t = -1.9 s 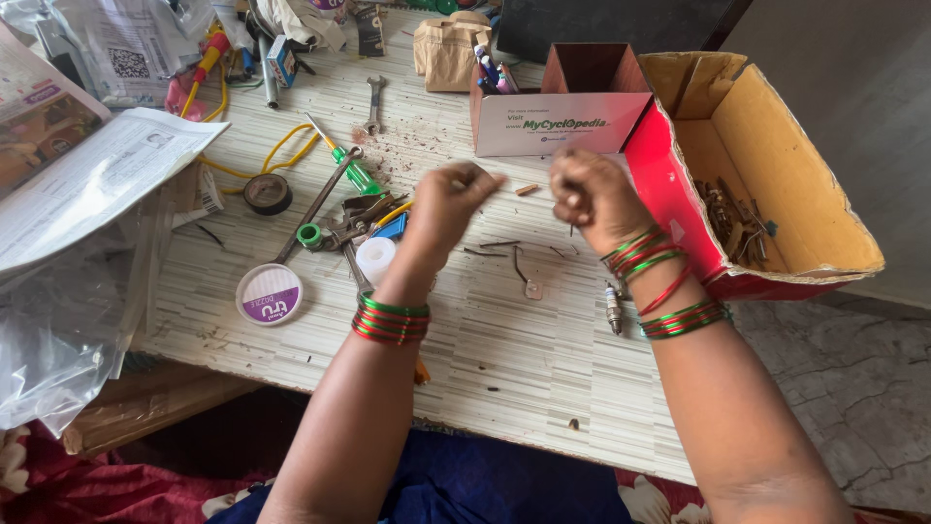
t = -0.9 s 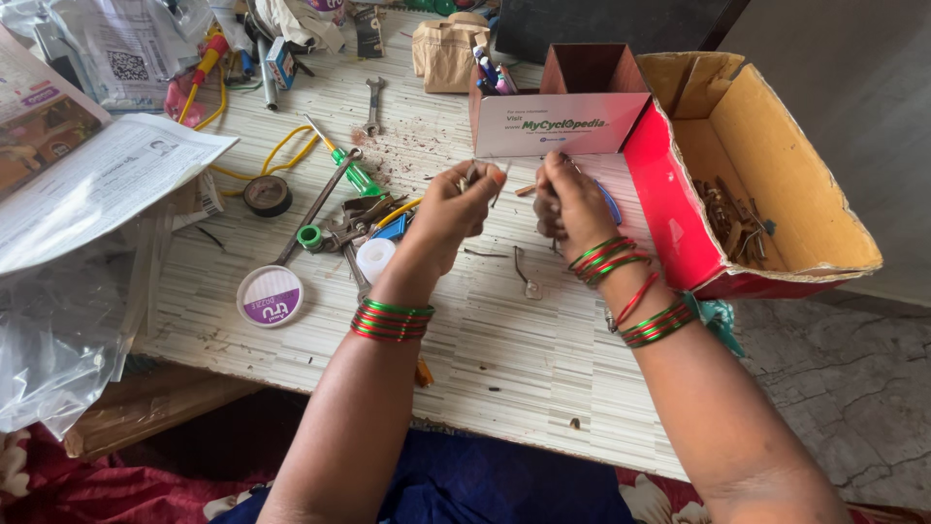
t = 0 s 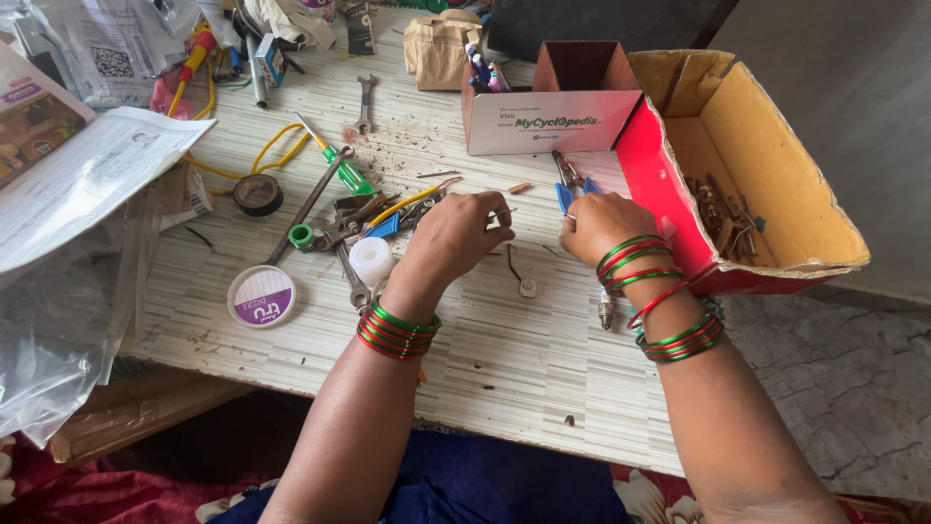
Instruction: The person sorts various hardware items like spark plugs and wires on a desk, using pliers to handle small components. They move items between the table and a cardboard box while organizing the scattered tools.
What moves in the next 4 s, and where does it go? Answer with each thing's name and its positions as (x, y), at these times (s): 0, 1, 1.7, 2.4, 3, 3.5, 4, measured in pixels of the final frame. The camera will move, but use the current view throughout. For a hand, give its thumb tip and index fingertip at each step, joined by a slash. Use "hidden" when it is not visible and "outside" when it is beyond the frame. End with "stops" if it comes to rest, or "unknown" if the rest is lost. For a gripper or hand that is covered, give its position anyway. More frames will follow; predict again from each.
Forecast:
small bunch of rusty nails: (569, 217) (558, 223) (554, 226) (649, 193) (738, 163) (772, 155) hidden
left hand: (511, 235)/(501, 221) (497, 253)/(488, 242) (484, 174)/(492, 162) (521, 247)/(495, 244) (679, 152)/(654, 163) (799, 82)/(771, 99) (616, 217)/(642, 221)
right hand: (568, 224)/(578, 226) (539, 243)/(550, 242) (540, 237)/(546, 235) (696, 156)/(700, 163) (717, 156)/(716, 162) (783, 141)/(798, 110) (787, 130)/(806, 96)

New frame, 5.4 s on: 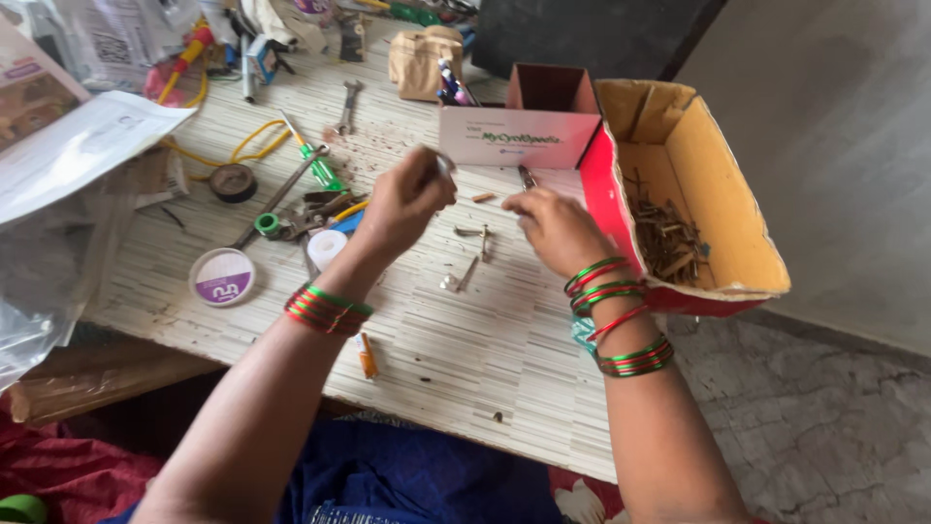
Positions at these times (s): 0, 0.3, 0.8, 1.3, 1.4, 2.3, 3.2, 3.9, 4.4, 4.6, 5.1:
white plastic cylinder: (326, 249) (326, 249) (326, 249) (326, 249) (326, 249) (326, 249) (326, 249) (326, 249) (326, 249) (337, 241) (349, 216)
left hand: (449, 180)/(451, 176) (457, 179)/(461, 166) (468, 219)/(462, 210) (453, 206)/(443, 203) (450, 188)/(440, 192) (447, 178)/(459, 175) (560, 152)/(577, 139) (523, 169)/(531, 149) (306, 184)/(312, 173) (292, 189)/(298, 179) (313, 235)/(299, 199)
right hand: (521, 221)/(506, 206) (502, 242)/(478, 232) (509, 208)/(508, 199) (492, 208)/(490, 218) (475, 233)/(480, 235) (500, 195)/(490, 201) (569, 160)/(569, 152) (650, 175)/(663, 153) (400, 261)/(379, 226) (349, 247)/(333, 225) (359, 232)/(348, 210)

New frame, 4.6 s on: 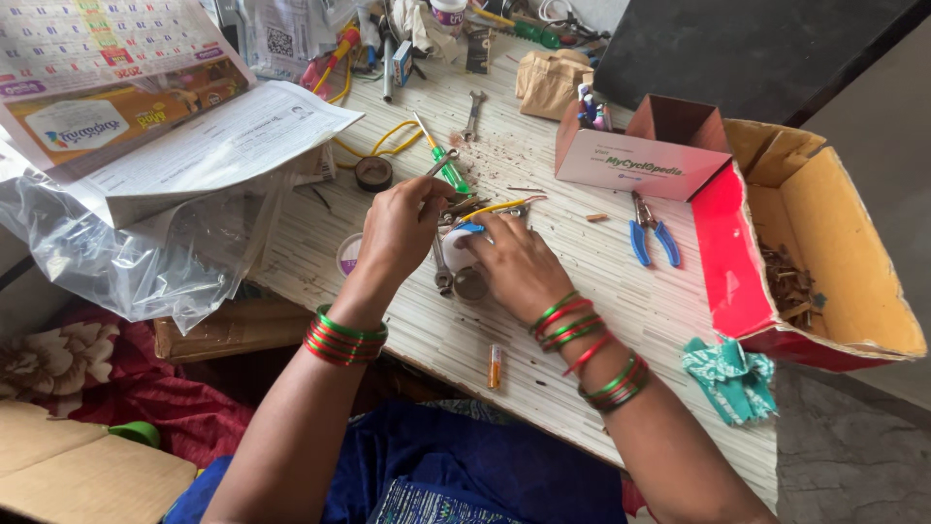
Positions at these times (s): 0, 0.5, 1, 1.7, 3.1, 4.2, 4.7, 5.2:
white plastic cylinder: (458, 249) (474, 227) (456, 246) (460, 261) (473, 259) (501, 268) (481, 290) (482, 255)
left hand: (440, 197)/(445, 189) (452, 243)/(444, 207) (463, 249)/(461, 235) (430, 243)/(461, 235) (462, 262)/(474, 246) (477, 259)/(504, 266) (456, 252)/(479, 257) (451, 264)/(473, 232)
right hand: (480, 259)/(469, 236) (490, 245)/(483, 223) (483, 257)/(484, 234) (450, 306)/(450, 242) (464, 294)/(459, 238) (512, 224)/(488, 206) (489, 229)/(472, 211) (496, 231)/(481, 213)

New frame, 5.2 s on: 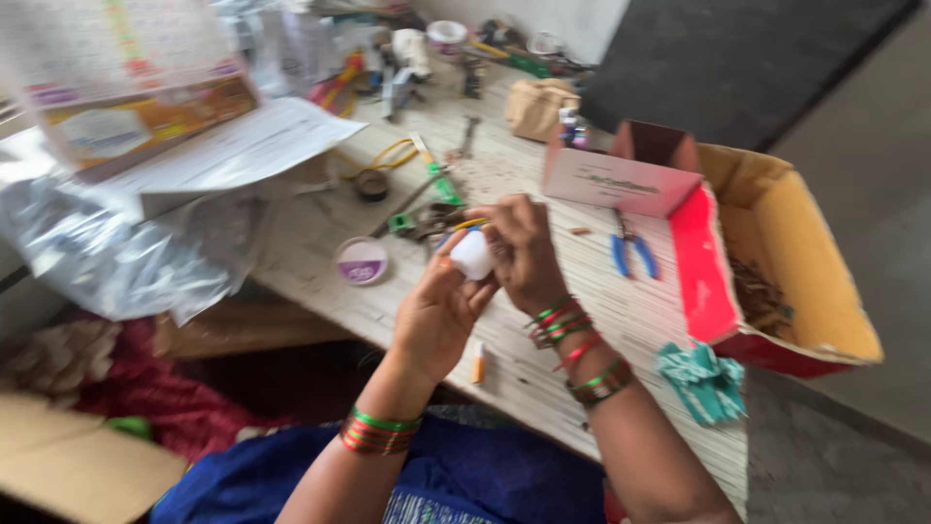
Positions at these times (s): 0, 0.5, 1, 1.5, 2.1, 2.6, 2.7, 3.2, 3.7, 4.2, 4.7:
white plastic cylinder: (473, 255) (331, 291) outside outside hidden hidden hidden hidden hidden hidden hidden
beige tape roll: hidden hidden hidden hidden hidden (479, 279) (479, 279) (495, 257) (508, 273) (514, 280) (589, 265)
left hand: (443, 258)/(464, 231) (319, 304)/(315, 263) outside outside (148, 411)/(148, 394) (452, 232)/(451, 216) (465, 221)/(464, 207) (470, 263)/(472, 228) (494, 287)/(496, 271) (495, 280)/(502, 268) (428, 223)/(432, 206)
right hand: (484, 228)/(471, 213) (352, 306)/(320, 241) outside outside (186, 412)/(151, 406) (531, 232)/(512, 221) (538, 248)/(520, 235) (515, 275)/(509, 266) (539, 282)/(514, 258) (521, 316)/(509, 264) (564, 281)/(560, 246)

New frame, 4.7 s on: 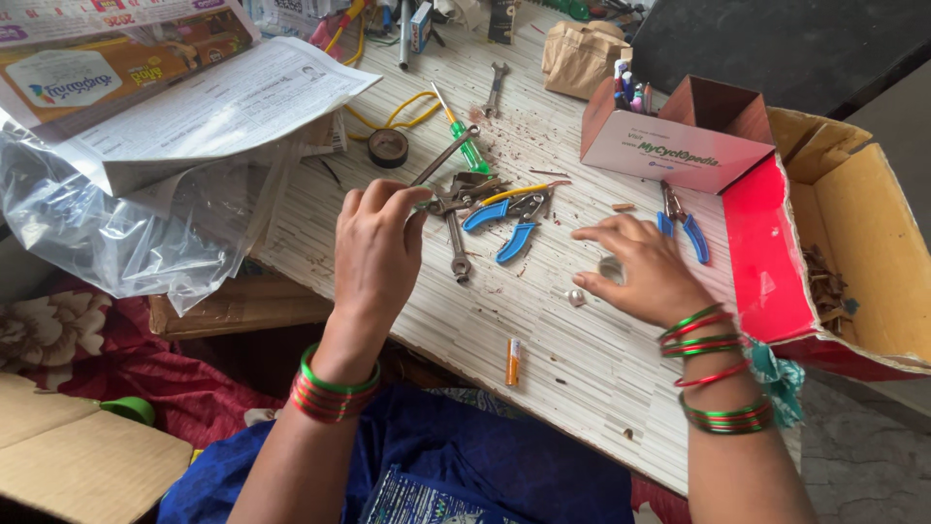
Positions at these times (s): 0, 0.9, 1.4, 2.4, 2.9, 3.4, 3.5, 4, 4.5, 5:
green pipe fitting: (423, 194) (428, 187) (499, 229) (504, 270) (625, 223) hidden hidden hidden hidden hidden
short yellow wire: (516, 192) (517, 227) (521, 228) stops
bunch of rusty metal scraps: (474, 188) (474, 188) (474, 188) (474, 188) (474, 188) (474, 188) (474, 188) (474, 188) (487, 192) (540, 163)
blue-handled wire stripper: (514, 220) (522, 249) stops
left hand: (422, 214)/(427, 193) (428, 204)/(431, 172) (496, 256)/(490, 222) (505, 286)/(488, 266) (498, 243)/(515, 238) (744, 324)/(780, 286) (741, 328)/(778, 302) (465, 196)/(462, 176) (481, 214)/(471, 174) (458, 164)/(458, 148)
right hand: (580, 284)/(577, 242) (540, 222)/(533, 215) (519, 252)/(508, 209) (522, 281)/(501, 254) (628, 234)/(613, 207) (812, 223)/(811, 196) (787, 215)/(787, 187) (592, 242)/(576, 219) (521, 207)/(502, 166) (532, 179)/(529, 142)

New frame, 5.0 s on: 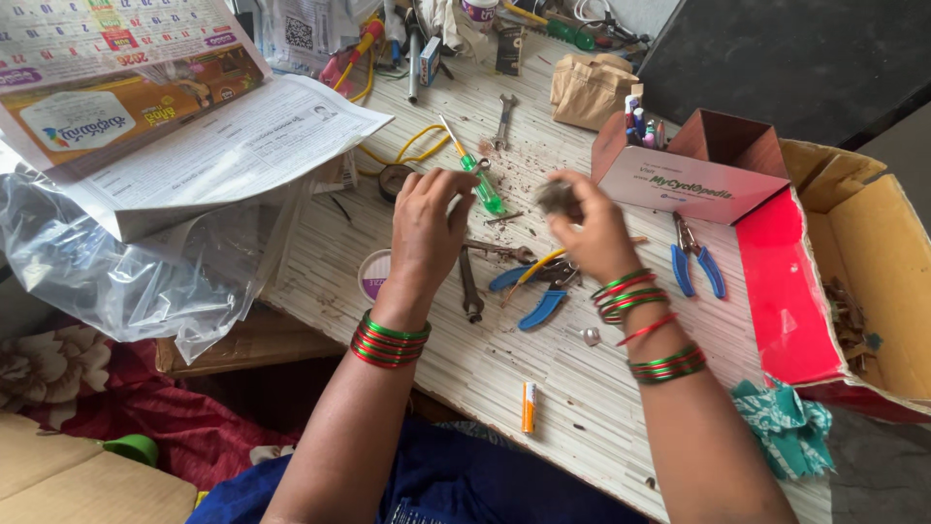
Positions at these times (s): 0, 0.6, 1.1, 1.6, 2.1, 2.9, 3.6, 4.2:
short yellow wire: (538, 265) (538, 265) (538, 265) (538, 265) (538, 265) (543, 258) (588, 212) hidden
bunch of rusty metal scraps: (557, 198) (607, 199) (599, 220) hidden hidden hidden hidden (575, 204)
small rusty spanner: (499, 250) (508, 250) (455, 233) (410, 217) stops
left hand: (475, 201)/(476, 186) (498, 256)/(490, 243) (434, 197)/(429, 195) (489, 211)/(487, 211) (498, 208)/(496, 209) (494, 167)/(499, 121) (437, 138)/(460, 119) (402, 170)/(400, 172)
right hand: (550, 216)/(547, 178) (573, 202)/(576, 198) (582, 224)/(577, 217) (572, 224)/(557, 214) (569, 218)/(573, 222) (573, 251)/(565, 238) (622, 212)/(623, 206) (558, 209)/(559, 202)

